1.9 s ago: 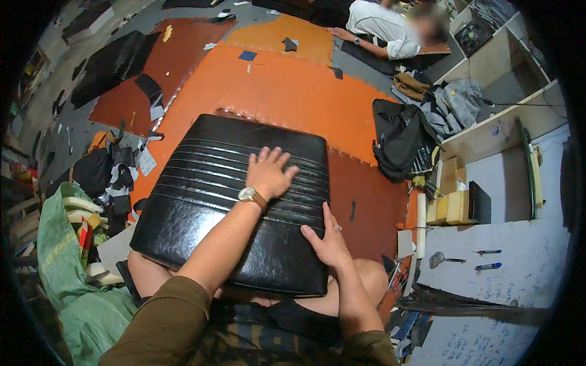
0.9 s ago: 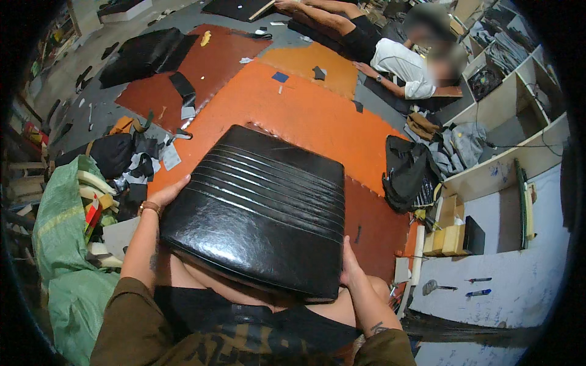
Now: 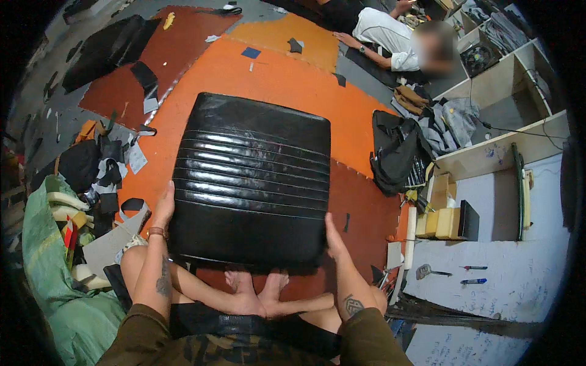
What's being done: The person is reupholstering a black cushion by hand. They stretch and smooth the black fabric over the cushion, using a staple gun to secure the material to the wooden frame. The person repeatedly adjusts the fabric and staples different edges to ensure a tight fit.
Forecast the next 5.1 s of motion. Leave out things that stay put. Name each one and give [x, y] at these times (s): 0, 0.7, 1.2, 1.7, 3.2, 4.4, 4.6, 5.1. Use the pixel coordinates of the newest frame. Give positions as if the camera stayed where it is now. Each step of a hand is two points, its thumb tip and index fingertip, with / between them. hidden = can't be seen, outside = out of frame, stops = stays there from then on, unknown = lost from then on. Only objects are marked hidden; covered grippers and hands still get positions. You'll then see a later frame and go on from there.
black leather cushion with wooden base: [252, 181] [253, 181] [251, 180] [251, 180] [257, 178] [322, 208] [310, 156] [210, 143]
left hand: [174, 182]/[174, 184] [179, 185]/[174, 181] [216, 191]/[201, 170] [270, 243]/[265, 215] [174, 190]/[179, 201] [344, 337]/[358, 320] [296, 307]/[256, 268] [95, 173]/[102, 161]
right hand: [331, 212]/[318, 217] [307, 195]/[329, 183] [308, 195]/[331, 183] [299, 176]/[319, 159] [325, 228]/[309, 231] [414, 226]/[386, 202] [371, 194]/[348, 168] [279, 207]/[281, 204]

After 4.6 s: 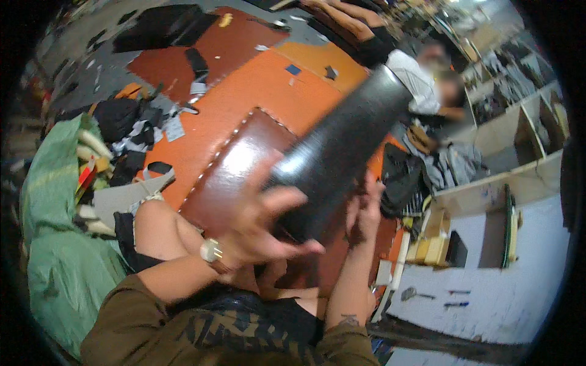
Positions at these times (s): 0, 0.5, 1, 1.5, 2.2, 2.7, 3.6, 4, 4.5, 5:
black leather cushion with wooden base: [337, 151] [246, 134] [255, 155] [249, 155] [249, 155] [261, 154] [315, 186] [305, 181] [310, 189] [310, 189]
thin black fabric sheet: [125, 234] [125, 234] [125, 234] [125, 234] [125, 234] [125, 234] [125, 234] [133, 247] [131, 265] [205, 263]
left hand: [315, 249]/[301, 196] [141, 123]/[149, 117] [191, 178]/[176, 171] [242, 212]/[220, 168] [252, 204]/[228, 168] [191, 174]/[181, 180] [177, 193]/[176, 186] [156, 290]/[150, 291] [161, 319]/[146, 314] [251, 295]/[282, 242]
right hand: [377, 188]/[362, 169] [295, 200]/[294, 202] [319, 201]/[313, 209] [341, 172]/[344, 171] [312, 170]/[313, 162] [319, 205]/[309, 212] [365, 231]/[363, 232] [342, 225]/[341, 224] [337, 225]/[338, 222] [295, 249]/[340, 137]

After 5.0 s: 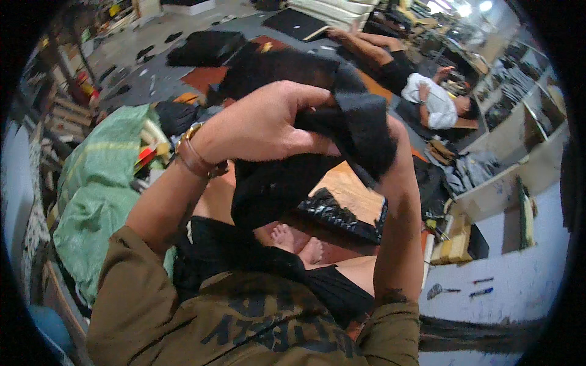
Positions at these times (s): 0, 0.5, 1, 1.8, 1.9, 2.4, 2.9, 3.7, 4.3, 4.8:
thin black fabric sheet: [302, 128] [333, 87] [350, 101] [338, 114] [333, 145] [382, 142] [389, 125] [343, 174] [336, 185] [343, 181]
left hand: [323, 151]/[338, 120] [292, 29]/[283, 30] [273, 60]/[283, 47] [242, 26]/[257, 28] [251, 37]/[261, 39] [356, 196]/[350, 160] [312, 77]/[323, 66] [269, 196]/[273, 187] [257, 204]/[254, 196] [330, 181]/[330, 163]
right hand: [343, 137]/[357, 89] [435, 72]/[417, 73] [437, 48]/[426, 52] [440, 136]/[439, 162] [440, 141]/[440, 162] [409, 135]/[397, 131] [446, 143]/[441, 135] [375, 240]/[371, 246] [368, 252]/[369, 258] [357, 194]/[367, 183]

